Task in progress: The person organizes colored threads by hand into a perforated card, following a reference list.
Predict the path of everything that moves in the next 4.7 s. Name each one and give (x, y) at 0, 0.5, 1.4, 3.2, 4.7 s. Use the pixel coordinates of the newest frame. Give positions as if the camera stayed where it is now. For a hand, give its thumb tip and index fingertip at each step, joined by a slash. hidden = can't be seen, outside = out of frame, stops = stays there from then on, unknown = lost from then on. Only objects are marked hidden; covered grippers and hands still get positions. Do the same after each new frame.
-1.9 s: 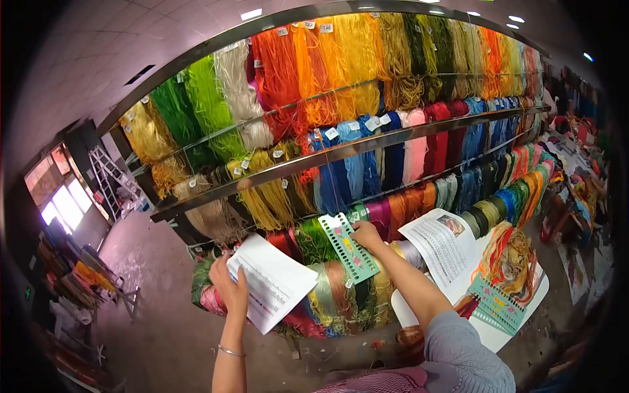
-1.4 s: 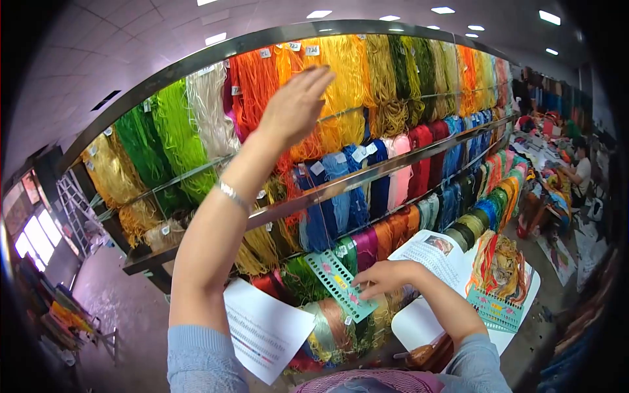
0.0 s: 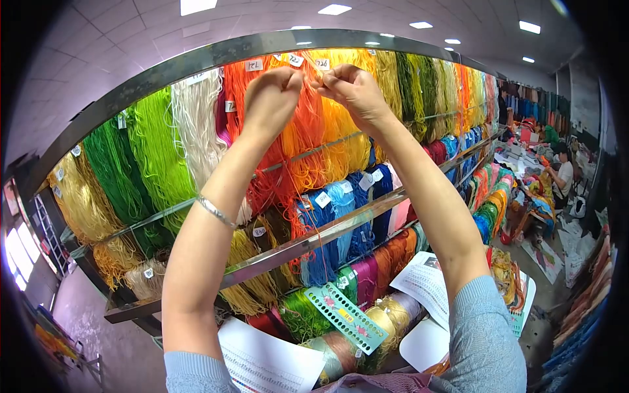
green perforated thread card: (346, 317) (346, 317) (346, 317) (346, 317) (342, 358)
salmon-orange thread strands: (303, 128) (308, 122) (310, 121) (310, 248) (385, 332)
left hand: (303, 77)/(296, 88) (310, 68)/(316, 72) (316, 73)/(315, 75) (306, 213)/(306, 203) (313, 328)/(312, 323)
right hand: (325, 76)/(326, 77) (324, 79)/(319, 80) (324, 80)/(321, 78) (554, 238)/(553, 237) (320, 337)/(322, 322)

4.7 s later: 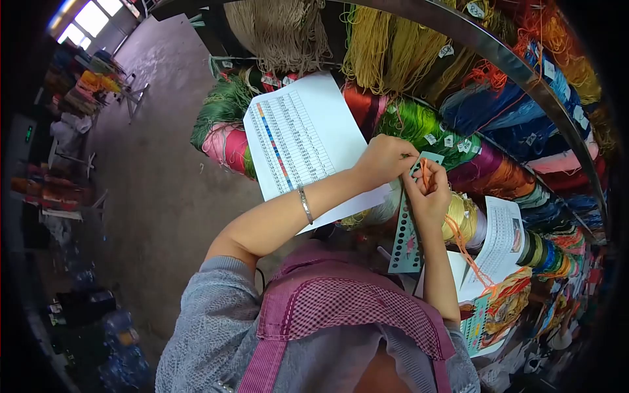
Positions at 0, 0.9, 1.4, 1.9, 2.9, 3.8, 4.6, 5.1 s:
green perforated thread card: (411, 221) (423, 225) (420, 227) (418, 228) (425, 202) outside (518, 382) (548, 347)
printed color reference list: (310, 149) (310, 149) (310, 149) (310, 149) (313, 172) outside (537, 362) (556, 336)
salmon-orange thread strands: (460, 241) (461, 233) (461, 238) (459, 238) (317, 159) outside hidden hidden
left hand: (413, 160)/(415, 154) (408, 151)/(413, 149) (405, 155)/(411, 154) (421, 181)/(420, 181) (267, 167)/(267, 163) outside/(513, 379) (539, 360)/(545, 350) (553, 337)/(557, 327)
right hand: (407, 174)/(422, 162) (413, 179)/(425, 165) (412, 181)/(424, 165) (410, 182)/(436, 161) (411, 214)/(442, 209) outside (529, 377)/(528, 374) (555, 343)/(554, 340)

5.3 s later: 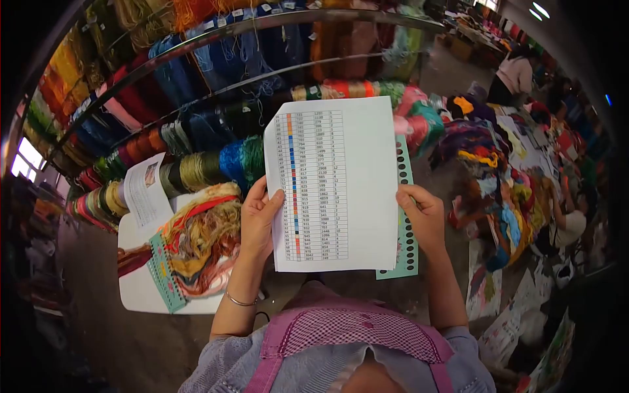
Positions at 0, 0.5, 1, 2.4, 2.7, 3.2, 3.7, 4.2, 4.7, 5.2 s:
green perforated thread card: (404, 216) (349, 110) (351, 90) stops
printed color reference list: (333, 187) (265, 142) (267, 148) stops
salmon-orange thread strands: hidden (325, 119) (320, 52) stops
bright orange thread strands: hidden hidden hidden hidden hidden hidden hidden outside outside (380, 117)
left hand: (281, 193)/(278, 174) (230, 156)/(221, 148) (178, 72)/(179, 63) outside outside outside outside outside (283, 25)/(285, 19) (314, 97)/(318, 105)
right hand: (399, 195)/(395, 189) (348, 105)/(345, 86) outside outside (335, 21)/(330, 7) (321, 40)/(319, 30) (315, 48)/(316, 41) (307, 53)/(308, 46) (304, 4)/(287, 5) (454, 146)/(455, 149)

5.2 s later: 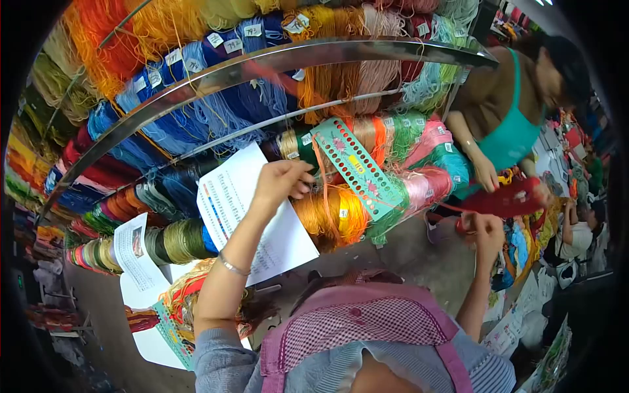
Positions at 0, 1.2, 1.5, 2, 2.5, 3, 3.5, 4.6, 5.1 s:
green perforated thread card: (358, 169) (363, 200) (365, 199) (350, 194) (376, 171) (373, 172) stops
bright orange thread strands: (393, 196) (338, 163) (332, 163) (346, 169) (236, 180) (249, 178) stops
left hand: (303, 163)/(310, 170) (320, 166)/(323, 162) (310, 169)/(316, 166) (334, 180)/(331, 176) (138, 205)/(139, 207) unknown
right hand: (477, 215)/(477, 219) (330, 176)/(330, 161) (337, 171)/(334, 160) (355, 154)/(357, 141) (368, 135)/(371, 144) (371, 145)/(380, 140) (320, 143)/(327, 138) (125, 16)/(109, 8) (89, 7)/(92, 4)

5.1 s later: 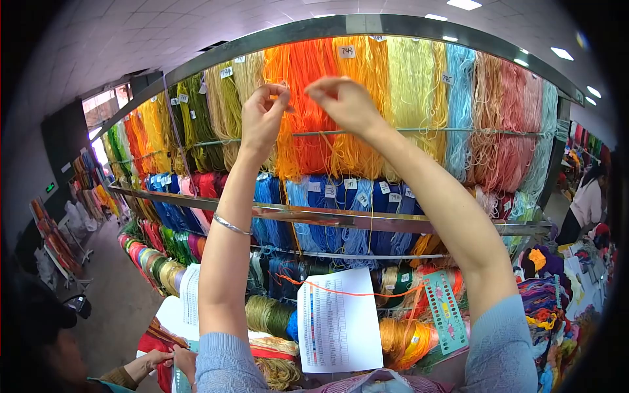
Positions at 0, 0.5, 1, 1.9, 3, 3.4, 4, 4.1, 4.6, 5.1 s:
green perforated thread card: (446, 311) (446, 311) (446, 311) (439, 318) (430, 321) (440, 314) stops
orange thread strands: (290, 108) (299, 128) (460, 309) (474, 311) (434, 305) (364, 292) (351, 292) stops
left hand: (288, 91)/(287, 94) (307, 129)/(293, 89) (380, 298)/(376, 302) (419, 299)/(424, 296) (423, 307)/(426, 305) (305, 267)/(304, 280) (277, 88)/(265, 88) (276, 93)/(266, 96) (265, 130)/(255, 138) (278, 179)/(273, 180)
right hand: (311, 94)/(308, 90) (313, 99)/(308, 108) (579, 281)/(578, 283) (426, 297)/(425, 292) (422, 310)/(434, 293) (433, 294)/(450, 274) (436, 297)/(447, 281) (443, 300)/(451, 286) (431, 296)/(435, 289) (420, 303)/(422, 299)

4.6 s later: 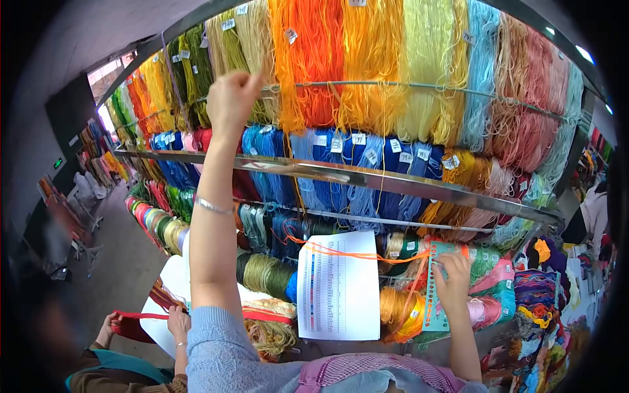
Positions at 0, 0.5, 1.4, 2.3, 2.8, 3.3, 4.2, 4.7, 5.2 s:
green perforated thread card: (441, 287) (442, 291) (442, 291) (439, 294) (434, 297) (435, 303) (559, 301) (466, 287) (476, 294)
bright orange thread strands: (352, 255) (352, 255) (352, 255) (352, 255) (352, 255) (352, 255) (479, 302) hidden hidden
orange thread strands: (356, 257) (356, 257) (356, 257) (356, 257) (356, 257) (356, 257) (481, 309) hidden hidden
golden yellow thread strand: hidden (284, 128) (354, 209) (431, 276) (431, 281) (436, 284) (457, 280) hidden hidden
left hand: (267, 79)/(257, 89) (281, 131)/(276, 133) (383, 278)/(391, 272) (432, 276)/(434, 271) (422, 276)/(422, 276) (428, 291)/(430, 290) (372, 265)/(364, 276) (399, 247)/(397, 245) (414, 192)/(415, 178)
right hand: (436, 269)/(441, 263) (424, 276)/(426, 271) (447, 253)/(445, 250) (445, 271)/(444, 269) (424, 285)/(431, 274) (428, 293)/(440, 274) (570, 290)/(572, 282) (468, 266)/(472, 265) (465, 268)/(467, 261)

